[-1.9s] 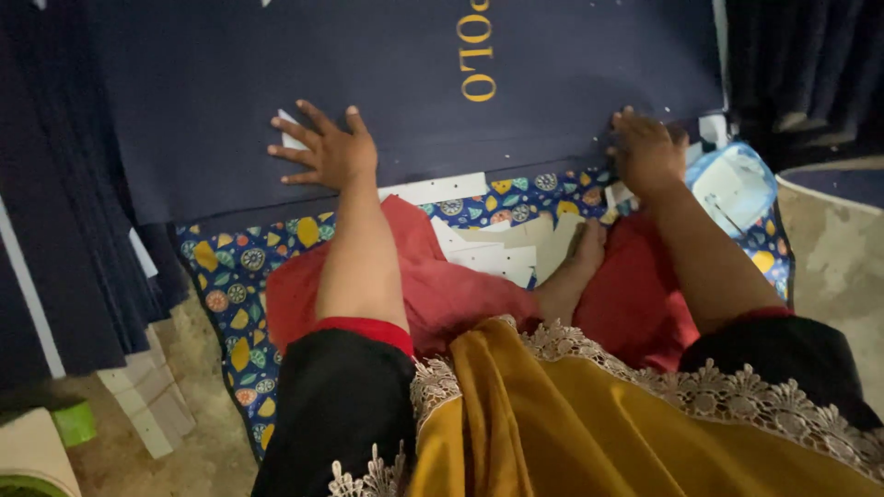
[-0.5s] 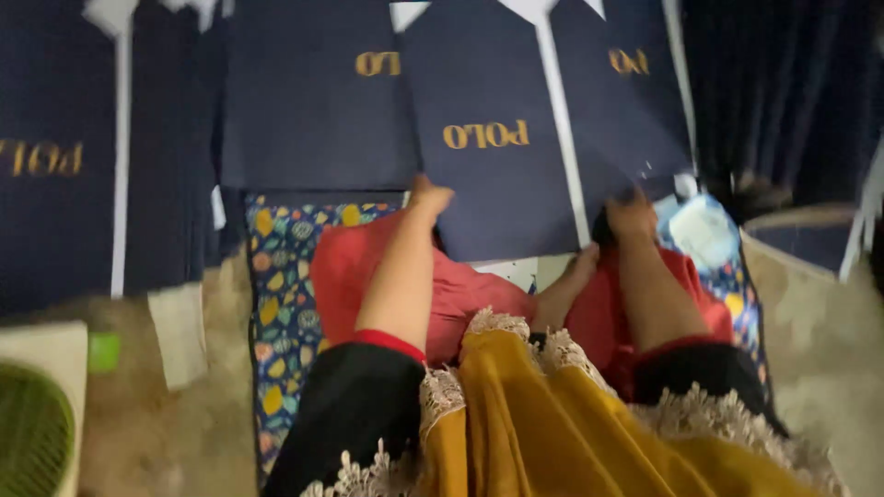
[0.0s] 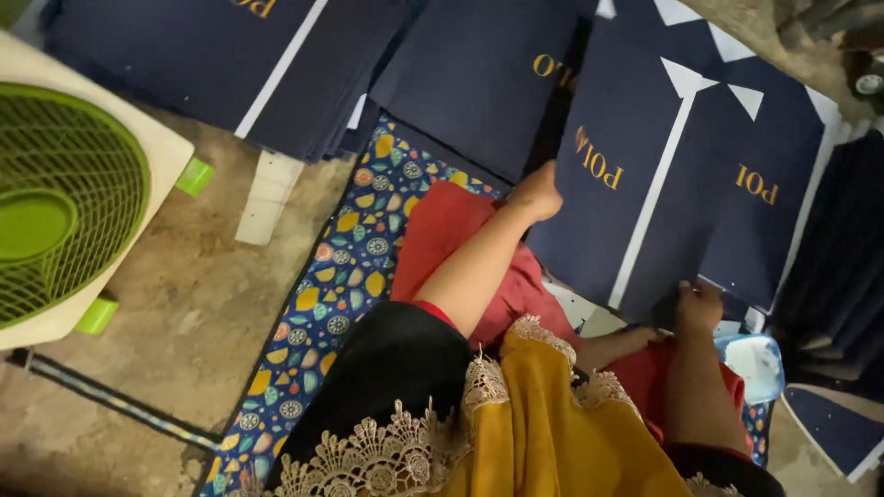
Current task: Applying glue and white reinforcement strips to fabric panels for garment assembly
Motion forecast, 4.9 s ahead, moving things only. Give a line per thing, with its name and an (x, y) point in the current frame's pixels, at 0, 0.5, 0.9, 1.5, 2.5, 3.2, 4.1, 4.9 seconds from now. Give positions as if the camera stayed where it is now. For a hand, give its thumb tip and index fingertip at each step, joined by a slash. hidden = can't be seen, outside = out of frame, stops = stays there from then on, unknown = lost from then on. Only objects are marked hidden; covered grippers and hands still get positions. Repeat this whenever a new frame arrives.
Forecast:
folded navy POLO panel with white seam: (646, 173) (440, 77) (288, 61) (408, 33) stops
large navy POLO sheet with cream back: (511, 83) (511, 83) (511, 83) (511, 83) (511, 83) (511, 83) (607, 146) (701, 72)
left hand: (562, 200)/(564, 168) (316, 44)/(300, 21) (399, 161)/(366, 108) (355, 168)/(332, 117) (573, 255)/(599, 223) (574, 224)/(584, 211) (723, 289)/(762, 251) outside
right hand: (684, 281)/(692, 281) (576, 142)/(585, 130) (431, 122)/(450, 108) (450, 136)/(449, 120) (596, 272)/(596, 264) (634, 261)/(633, 260) (670, 257)/(675, 265) (813, 212)/(868, 195)

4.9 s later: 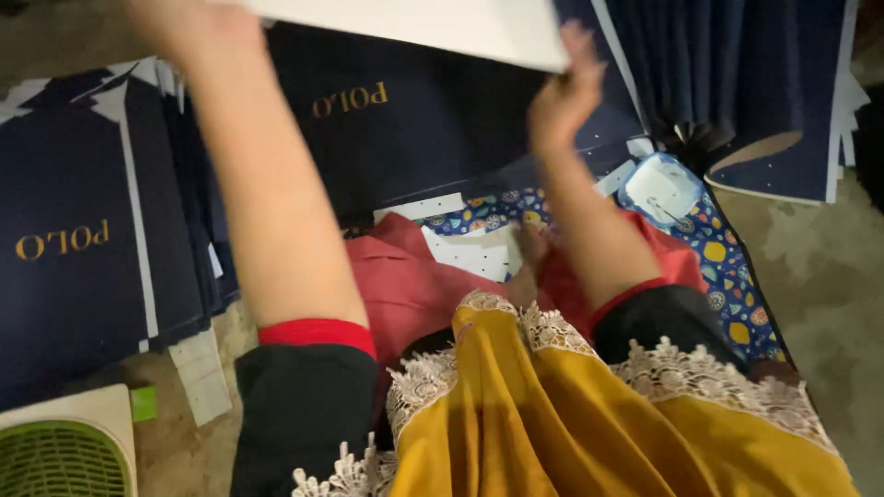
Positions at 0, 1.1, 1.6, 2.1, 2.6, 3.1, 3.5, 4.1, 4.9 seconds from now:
large navy POLO sheet with cream back: (414, 25) (400, 132) (402, 142) (399, 152) (399, 165) (395, 166) (393, 172) (392, 179) (385, 174)
white punched reinforcement strip: (420, 208) (420, 208) (420, 208) (420, 208) (420, 208) (410, 209) (422, 220) (455, 222) (462, 237)
left hand: outside/(42, 14) (362, 197)/(365, 205) (356, 202)/(360, 208) (348, 215)/(358, 207) (346, 217)/(355, 211) (350, 214)/(357, 209) (350, 212)/(357, 208) (353, 223)/(356, 216) (458, 232)/(451, 234)
right hand: (547, 72)/(558, 33) (468, 184)/(452, 172) (458, 194)/(451, 169) (519, 187)/(527, 156) (517, 183)/(512, 182) (444, 213)/(453, 205) (460, 213)/(461, 212) (506, 233)/(501, 228) (490, 267)/(490, 248)

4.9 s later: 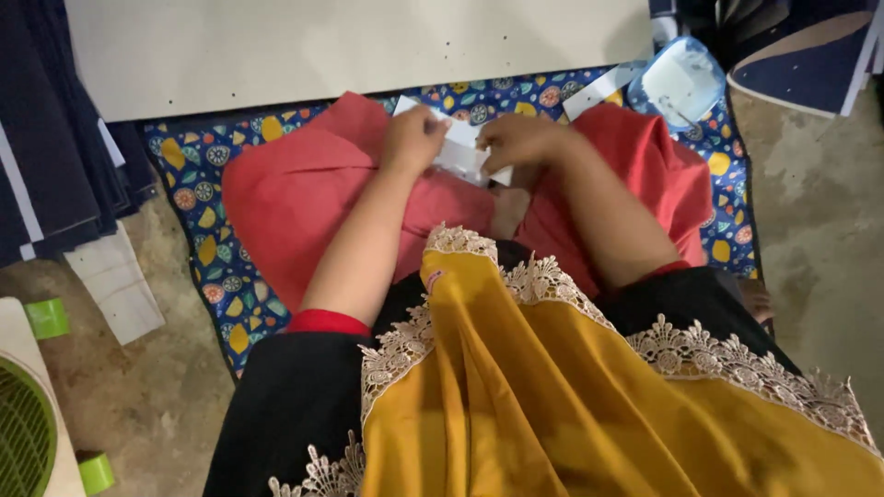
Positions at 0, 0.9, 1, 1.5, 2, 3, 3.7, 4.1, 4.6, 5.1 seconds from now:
white punched reinforcement strip: (452, 130) (452, 20) (443, 35) (491, 23) (517, 29) (450, 31) outside (473, 87) (451, 30) (421, 33)
white punched reinforcement strip: hidden (471, 127) (471, 127) (471, 127) (471, 127) (471, 127) (471, 127) (471, 127) (471, 127) (453, 119)
left hand: (446, 123)/(437, 126) (439, 78)/(448, 82) (439, 80)/(449, 84) (440, 81)/(447, 87) (438, 77)/(446, 85) (439, 77)/(447, 83) (460, 74)/(469, 77) (441, 80)/(446, 83) (468, 68)/(462, 58) (424, 54)/(424, 55)
right hand: (483, 169)/(483, 147) (465, 43)/(464, 41) (463, 47)/(461, 45) (499, 34)/(505, 37) (529, 49)/(534, 48) (466, 52)/(472, 53) (491, 47)/(500, 49) (505, 108)/(507, 103) (478, 93)/(478, 84) (466, 135)/(475, 120)

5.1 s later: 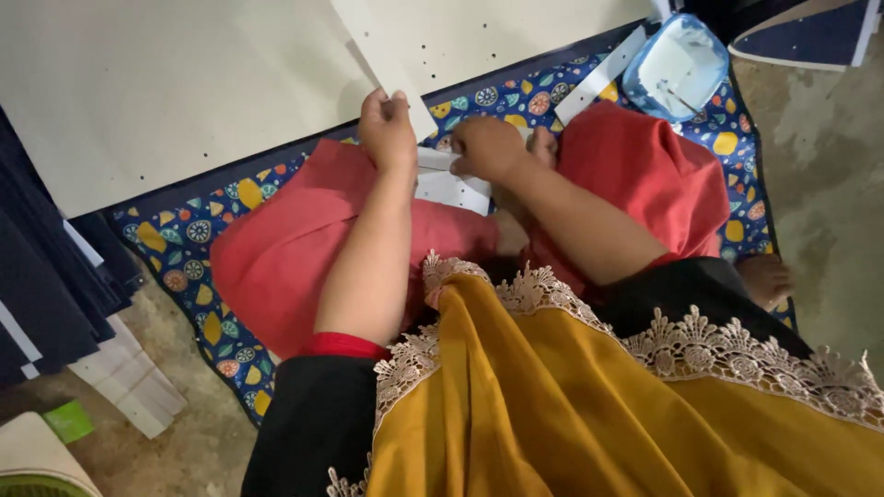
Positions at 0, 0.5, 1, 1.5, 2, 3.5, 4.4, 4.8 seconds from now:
white punched reinforcement strip: (387, 62) (392, 59) (380, 52) (378, 56) (405, 67) (467, 94) (472, 96) (473, 101)
white punched reinforcement strip: (439, 160) (441, 138) (440, 131) (471, 122) (484, 119) (487, 127) (488, 131) (409, 108)
left hand: (396, 93)/(395, 91) (402, 84)/(401, 83) (385, 70)/(382, 64) (381, 69)/(376, 66) (408, 82)/(406, 80) (455, 109)/(450, 111) (457, 116)/(454, 117) (455, 120)/(455, 115)
right hand: (455, 170)/(462, 152) (451, 146)/(456, 126) (453, 154)/(449, 122) (478, 137)/(475, 120) (476, 120)/(469, 114) (466, 126)/(465, 120) (462, 121)/(465, 113) (475, 118)/(479, 118)

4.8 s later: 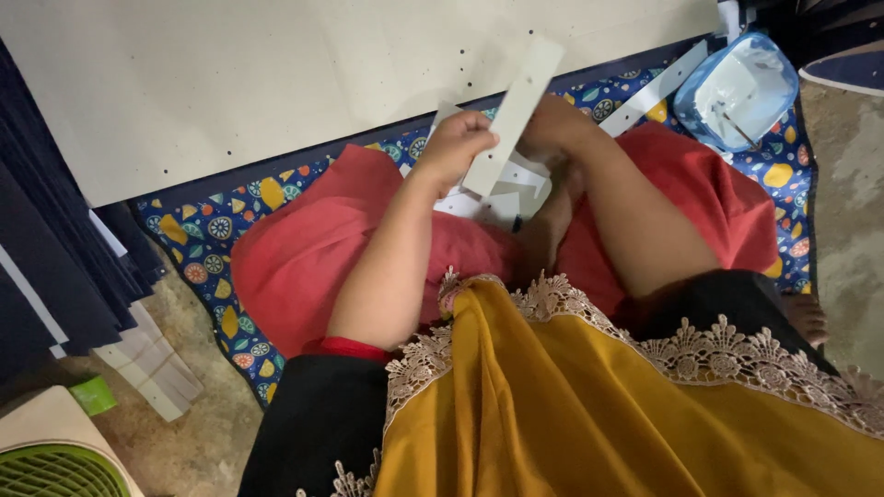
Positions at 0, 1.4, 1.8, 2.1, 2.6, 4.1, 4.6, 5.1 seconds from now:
white punched reinforcement strip: (512, 116) (479, 37) (487, 22) stops
white punched reinforcement strip: (445, 121) (437, 37) (446, 16) stops
small thin glue brush: (736, 128) hidden (749, 124) (753, 118) (751, 143) (801, 165) (816, 146) outside
left hand: (492, 137)/(492, 131) (482, 113)/(486, 78) (482, 118)/(491, 86) (481, 117)/(488, 87) (485, 123)/(487, 91) (483, 123)/(479, 90) (479, 121)/(476, 89) (485, 123)/(482, 80)
right hand: (514, 138)/(517, 135) (726, 72)/(756, 40) (738, 138)/(753, 122) (759, 121)/(757, 114) (759, 135)/(753, 132) (821, 170)/(826, 168) (862, 164)/(861, 164) outside

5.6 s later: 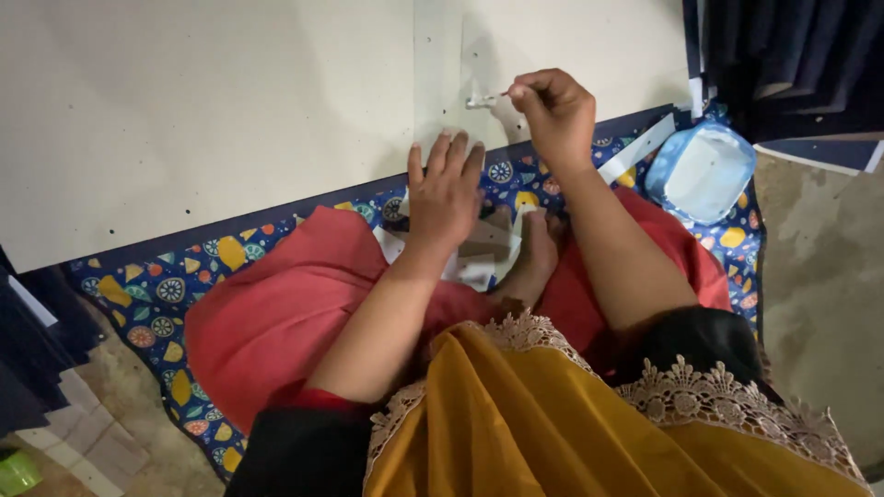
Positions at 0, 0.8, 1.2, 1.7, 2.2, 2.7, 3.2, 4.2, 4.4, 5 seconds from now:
white punched reinforcement strip: (477, 80) (477, 80) (482, 89) (488, 90) (489, 90) (493, 88) (450, 84) stops
small thin glue brush: (492, 97) (487, 97) (500, 91) (504, 82) (488, 124) (491, 115) (419, 69) (434, 85) (437, 49) (438, 85)
left hand: (475, 188)/(477, 147) (472, 190)/(473, 157) (471, 186)/(472, 163) (470, 187)/(467, 155) (463, 187)/(464, 156) (466, 180)/(464, 155) (463, 181)/(463, 157) (462, 177)/(464, 160) (465, 180)/(464, 158) (465, 177)/(467, 149)
right hand: (516, 86)/(518, 86) (506, 93)/(510, 93) (515, 91)/(517, 91) (517, 88)/(520, 87) (509, 109)/(501, 114) (521, 101)/(511, 105) (443, 61)/(434, 71) (446, 44)/(459, 58) (460, 14)/(467, 24) (459, 70)/(453, 80)

